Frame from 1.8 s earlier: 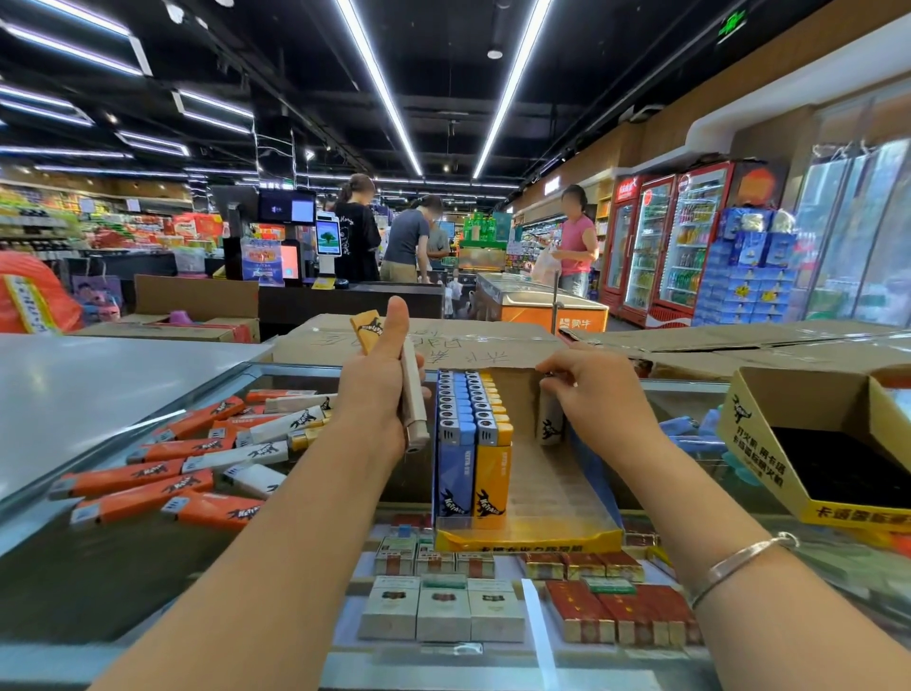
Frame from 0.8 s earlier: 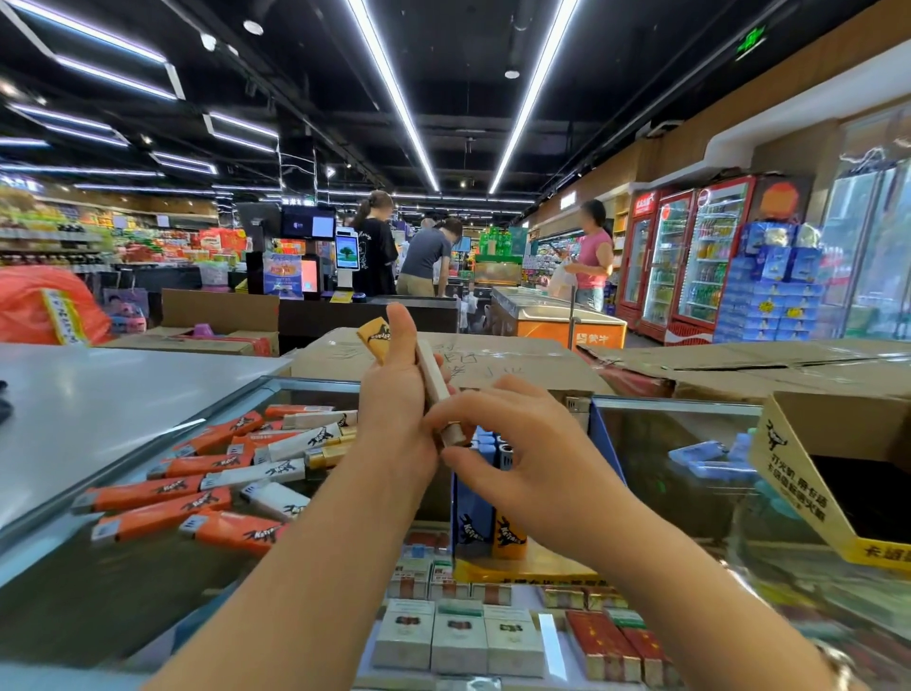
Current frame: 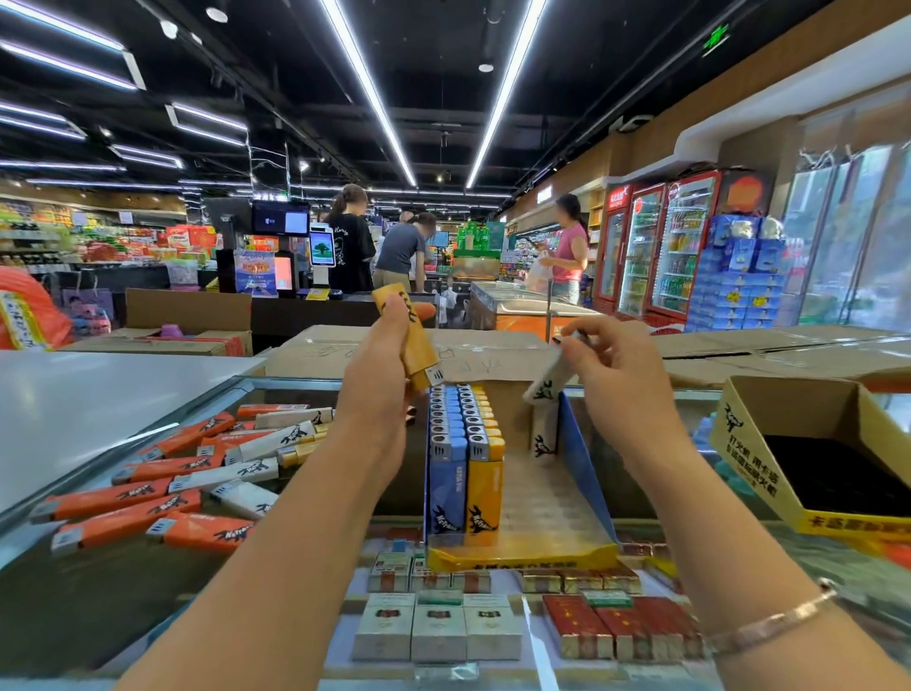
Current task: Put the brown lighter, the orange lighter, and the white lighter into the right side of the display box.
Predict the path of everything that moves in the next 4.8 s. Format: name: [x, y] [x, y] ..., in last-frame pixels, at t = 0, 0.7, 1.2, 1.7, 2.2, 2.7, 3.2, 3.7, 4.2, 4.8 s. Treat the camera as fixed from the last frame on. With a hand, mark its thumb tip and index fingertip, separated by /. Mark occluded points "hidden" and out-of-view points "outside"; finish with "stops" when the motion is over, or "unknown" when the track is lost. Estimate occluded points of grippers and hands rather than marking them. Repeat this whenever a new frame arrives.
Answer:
white lighter: [555, 370] [550, 433] stops
yellow-brown lighter: [408, 338] [439, 338] [456, 338] [522, 350] [522, 356] [533, 396] [518, 427] stops
left hand: [393, 295]/[438, 310] [436, 310]/[423, 316] [459, 322]/[436, 319] [508, 358]/[494, 325] [510, 381]/[506, 341] [509, 387]/[521, 374] [486, 402]/[514, 414] [481, 405]/[510, 414] [474, 382]/[501, 383] [277, 495]/[321, 449]
right hand: [559, 333]/[552, 330] [534, 394]/[542, 390] [514, 344]/[512, 333] [550, 326]/[540, 325] [542, 340]/[542, 319] [529, 357]/[543, 354] [502, 384]/[510, 373] [510, 375]/[513, 366] [531, 394]/[516, 357] [522, 413]/[515, 366]

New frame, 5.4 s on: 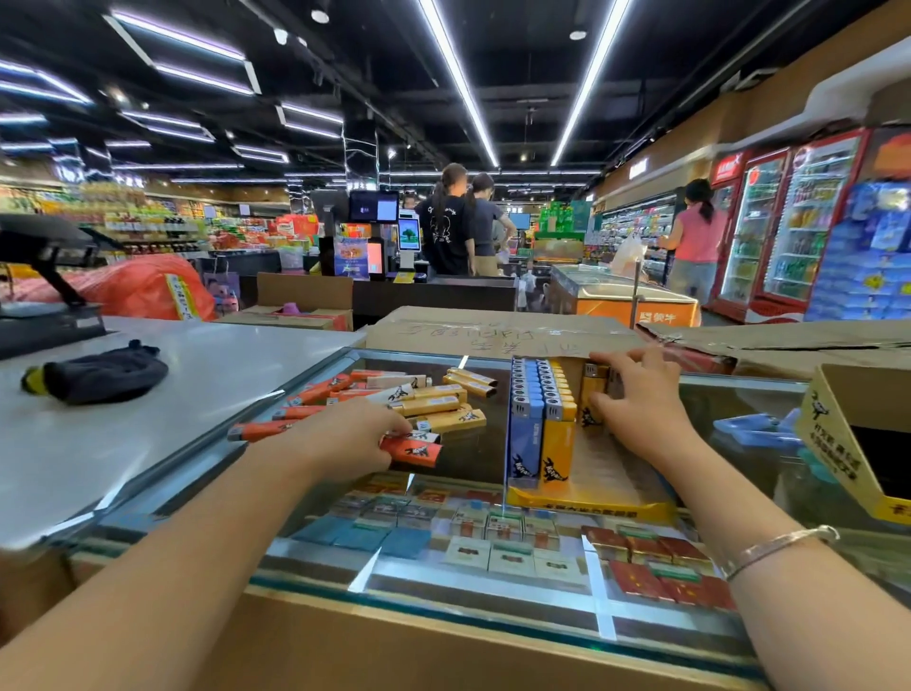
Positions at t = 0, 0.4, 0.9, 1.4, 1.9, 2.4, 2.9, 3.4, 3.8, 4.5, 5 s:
orange lighter: [401, 449] [454, 436] [475, 420] [504, 304] [568, 284] [627, 302] [587, 361] [574, 381] stops
white lighter: hidden hidden hidden [475, 379] [560, 366] [502, 348] [471, 349] [476, 350] [483, 353] [488, 351] [490, 337]
yellow-brown lighter: [453, 420] [453, 420] [488, 386] [504, 254] [541, 250] [475, 280] [471, 313] [460, 304] [460, 306] [467, 305] [459, 299]
left hand: [396, 450]/[424, 427] [468, 447]/[466, 417] [480, 441]/[466, 417] [512, 294]/[499, 287] [566, 247]/[562, 264] [466, 252]/[484, 271] [443, 294]/[466, 317] [448, 294]/[470, 317] [452, 293]/[477, 317] [459, 290]/[482, 314] [447, 281]/[479, 301]
right hand: [589, 388]/[590, 345] [589, 385]/[589, 343] [589, 380]/[587, 342] [604, 336]/[592, 322] [548, 336]/[553, 276] [630, 312]/[651, 293] [596, 338]/[584, 323] [572, 354]/[563, 352] [580, 347]/[564, 344] [566, 363]/[558, 353] [490, 371]/[487, 333]

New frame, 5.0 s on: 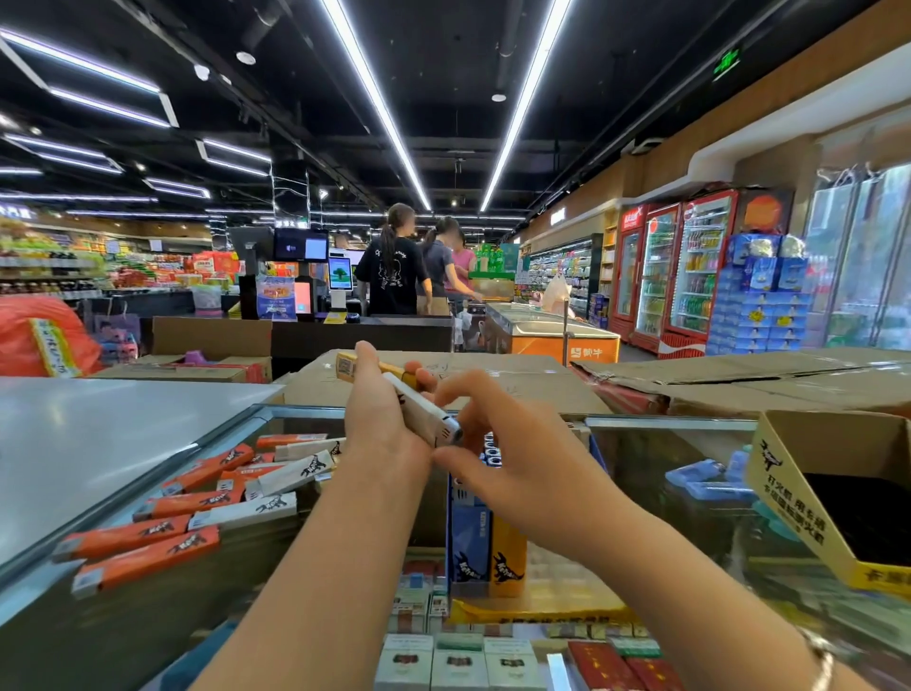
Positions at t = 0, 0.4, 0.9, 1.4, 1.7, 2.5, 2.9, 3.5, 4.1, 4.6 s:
white lighter: [420, 409] [552, 359] [584, 460] [583, 475] [581, 484] stops
yellow-brown lighter: [373, 370] [419, 339] [479, 357] [491, 367] [494, 367] [544, 360] [550, 438] [549, 466] stops
left hand: [370, 332]/[409, 355] [435, 311]/[450, 340] [478, 335]/[483, 338] [496, 349]/[490, 342] [488, 342]/[457, 312] [506, 345]/[497, 352] [524, 438]/[505, 389] [525, 434]/[511, 409] [402, 484]/[385, 439] [421, 492]/[390, 454]
right hand: [423, 448]/[418, 400] [582, 335]/[565, 309] [566, 414]/[547, 405] [573, 438]/[557, 429] [556, 404]/[553, 410] [560, 354]/[556, 344] [547, 396]/[543, 379] [536, 436]/[531, 424] stops

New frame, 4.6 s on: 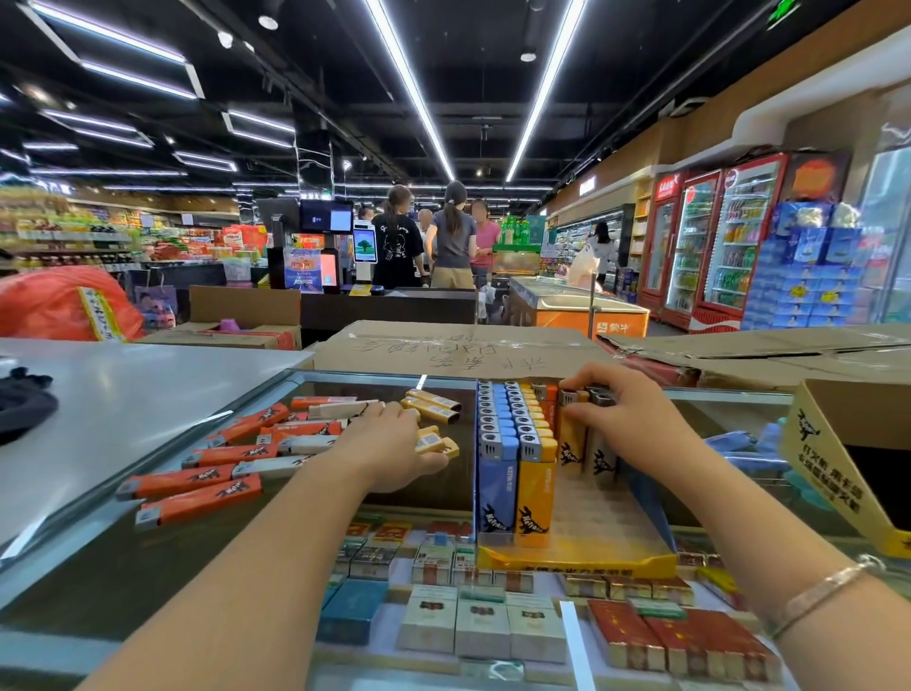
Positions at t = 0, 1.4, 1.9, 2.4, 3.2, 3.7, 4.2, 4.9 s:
yellow-brown lighter: hidden [460, 385] [500, 349] [585, 339] [574, 429] [577, 436] stops
yellow-brown lighter: hidden [416, 360] [435, 362] [459, 350] [466, 356] [466, 353] [448, 364] [486, 339]
yellow-brown lighter: hidden [388, 355] [407, 344] [435, 349] [444, 357] [444, 355] [402, 334] [406, 341]
left hand: [447, 453]/[417, 416] [444, 333]/[445, 341] [470, 336]/[466, 335] [474, 335]/[467, 340] [484, 347]/[476, 356] [482, 344]/[478, 355] [454, 312]/[453, 316] [460, 313]/[463, 311]
right hand: [561, 396]/[555, 384] [481, 408]/[437, 379] [507, 360]/[498, 344] [599, 320]/[599, 317] [573, 385]/[555, 370] [567, 392]/[549, 382] [546, 358]/[535, 347] [493, 375]/[502, 353]

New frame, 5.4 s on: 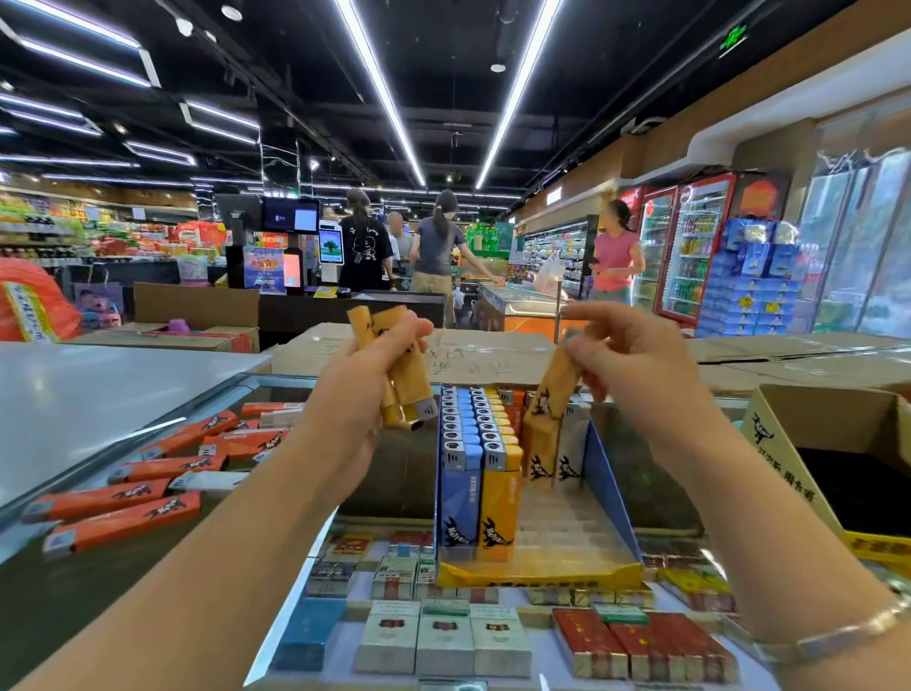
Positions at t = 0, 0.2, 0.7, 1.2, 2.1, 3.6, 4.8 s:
yellow-brown lighter: [558, 379] [547, 432] [543, 440] [545, 449] [548, 448] hidden hidden
yellow-brown lighter: [407, 366] [410, 380] [411, 379] [425, 372] [495, 348] [553, 452] [552, 459]
yellow-brown lighter: [370, 349] [371, 361] [363, 356] [371, 372] [401, 373] [450, 367] [553, 355]
left hand: [414, 315]/[432, 331] [408, 318]/[432, 332] [402, 314]/[423, 336] [412, 319]/[424, 346] [445, 331]/[458, 345] [449, 359]/[427, 346] [522, 405]/[510, 333]
right hand: [564, 333]/[551, 314] [542, 379]/[523, 367] [536, 397]/[520, 387] [529, 400]/[514, 391] [517, 342]/[512, 333] [535, 419]/[532, 402] [576, 324]/[582, 312]

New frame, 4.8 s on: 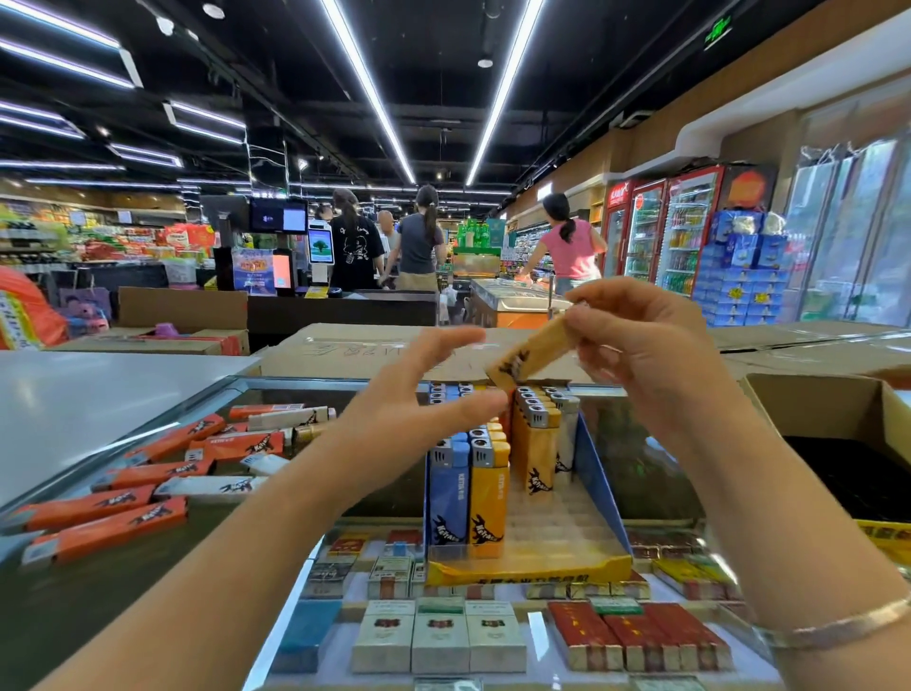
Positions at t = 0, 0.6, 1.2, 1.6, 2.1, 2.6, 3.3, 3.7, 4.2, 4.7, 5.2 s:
yellow-brown lighter: [539, 349] [550, 458] [549, 461] [545, 468] [545, 468] [545, 468] [545, 468] [545, 468] [545, 468] [545, 468] hidden
yellow-brown lighter: hidden hidden hidden hidden hidden hidden hidden [392, 333] [450, 333] [541, 327] [553, 454]
bunch of yellow-brown lighters: hidden [386, 407] [386, 407] [386, 407] [386, 407] [397, 405] [424, 409] [378, 309] [392, 347] [407, 371] [440, 374]
left hand: [508, 401]/[496, 328] [525, 486]/[530, 408] [528, 445]/[527, 392] [344, 412]/[358, 370] [345, 433]/[352, 413] [370, 419]/[384, 409] [417, 425]/[414, 423] [418, 313]/[408, 311] [456, 319]/[454, 324] [434, 302]/[455, 331] [438, 328]/[435, 325]
right hand: [562, 317]/[566, 305] [526, 420]/[527, 403] [504, 422]/[521, 408] [488, 426]/[501, 383] [486, 426]/[504, 382] [487, 427]/[502, 385] [488, 429]/[501, 386] [490, 408]/[500, 389] [477, 354]/[477, 322] [561, 322]/[568, 296] [540, 429]/[536, 406]

